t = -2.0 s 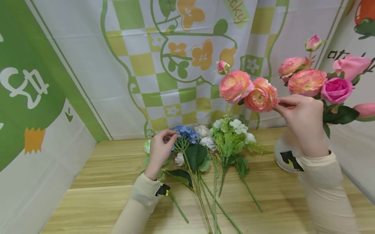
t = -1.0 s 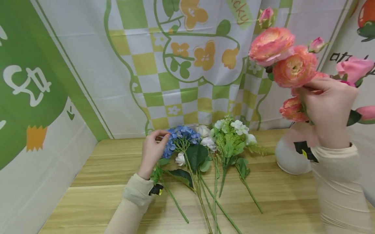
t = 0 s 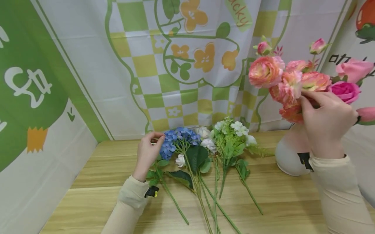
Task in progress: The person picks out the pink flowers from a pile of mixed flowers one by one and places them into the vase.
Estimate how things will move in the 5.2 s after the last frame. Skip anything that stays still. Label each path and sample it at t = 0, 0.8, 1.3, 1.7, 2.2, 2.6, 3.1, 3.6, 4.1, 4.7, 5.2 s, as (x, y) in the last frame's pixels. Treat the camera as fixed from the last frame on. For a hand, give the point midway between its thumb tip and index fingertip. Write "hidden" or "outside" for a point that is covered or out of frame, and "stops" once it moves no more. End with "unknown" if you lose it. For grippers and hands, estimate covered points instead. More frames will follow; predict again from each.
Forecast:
peach-pink peony stem: (280, 81) (293, 80) (304, 84) (310, 86) (301, 90) (306, 89) (312, 93) (312, 94) (311, 95) (314, 96) (315, 98)
left hand: (160, 136) (160, 136) (160, 136) (161, 136) (162, 137) (161, 137) (161, 137) (161, 137) (161, 137) (159, 138) (155, 145)
right hand: (295, 90) (306, 95) (310, 106) (313, 111) (310, 108) (316, 107) (320, 111) (319, 113) (321, 108) (326, 114) (326, 116)

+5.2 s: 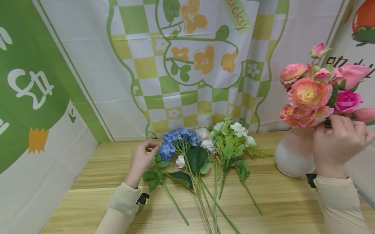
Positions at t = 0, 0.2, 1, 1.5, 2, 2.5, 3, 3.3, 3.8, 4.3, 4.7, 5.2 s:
coral-pink rose: (242, 170) (242, 170) (242, 170) (239, 171) (240, 171) (251, 166) (254, 168) (251, 168) stops
blue hydrangea stem: (183, 148) (183, 148) (184, 148) (188, 146) (185, 143) (184, 140) (183, 143) stops
white blossom and fern bunch: (230, 143) (230, 143) (230, 143) (230, 142) (232, 141) (239, 141) (239, 142) (238, 142) (237, 142) (238, 138) (236, 137) (227, 137)
left hand: (155, 146) (162, 152) (187, 170) (190, 172) (181, 167) (175, 163) (174, 163) (175, 162) (203, 157) (242, 161) (240, 158) (231, 156)
right hand: (324, 117) (322, 118) (232, 151) (228, 164) (233, 163) (247, 157) (244, 163) (243, 163) (245, 157) (255, 152) stops

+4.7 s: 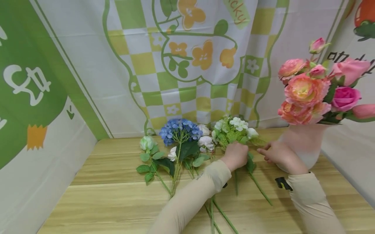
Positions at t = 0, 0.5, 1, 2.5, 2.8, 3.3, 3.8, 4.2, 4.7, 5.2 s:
coral-pink rose: (250, 164) (250, 164) (250, 164) (236, 150) (240, 145) (238, 138) (224, 122) (211, 122) (201, 125) (195, 127)
white blossom and fern bunch: (234, 135) (225, 134) (224, 134) (221, 134) (219, 147) stops
left hand: (238, 155) (229, 153) (229, 147) (225, 145) (233, 144) (232, 137) (216, 122) (205, 121) (195, 125) (190, 127)
right hand: (253, 150) (252, 150) (253, 150) (253, 150) (254, 147) (247, 141) (248, 135) (239, 133) (230, 131) (216, 130)

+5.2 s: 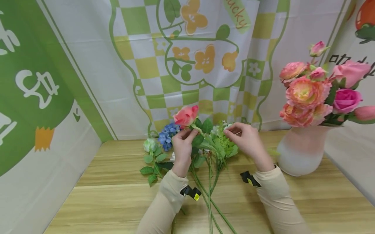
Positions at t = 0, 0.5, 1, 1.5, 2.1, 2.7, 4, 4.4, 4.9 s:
coral-pink rose: (197, 129) (190, 127) (192, 128) (194, 129) (199, 125) (228, 117) (245, 91) (254, 87) (276, 71)
left hand: (192, 129) (186, 128) (188, 130) (190, 131) (184, 128) (166, 128) stops
right hand: (218, 132) (203, 133) (202, 134) (203, 134) (210, 131) (238, 122) (261, 96) (269, 96) (285, 90)

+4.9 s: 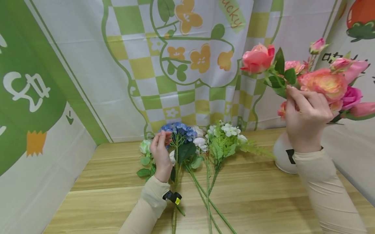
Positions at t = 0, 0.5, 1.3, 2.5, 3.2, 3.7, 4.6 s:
coral-pink rose: (271, 70) (277, 72) (284, 72) (290, 81) (299, 81) (322, 86) (315, 82)
right hand: (281, 89) (286, 90) (293, 93) (296, 101) (306, 101) (312, 104) (311, 99)

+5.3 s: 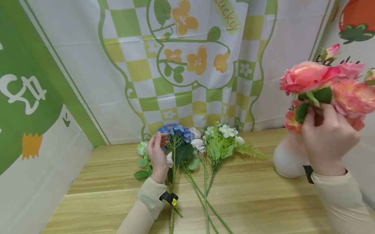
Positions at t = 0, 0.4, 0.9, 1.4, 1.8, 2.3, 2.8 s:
coral-pink rose: (308, 89) (300, 93) (288, 98) (296, 97) (298, 95) (297, 94) (281, 92)
left hand: (159, 132) (154, 133) (145, 133) (142, 133) stops
right hand: (307, 108) (300, 110) (294, 108) (300, 110) (299, 110) (299, 110) (286, 106)

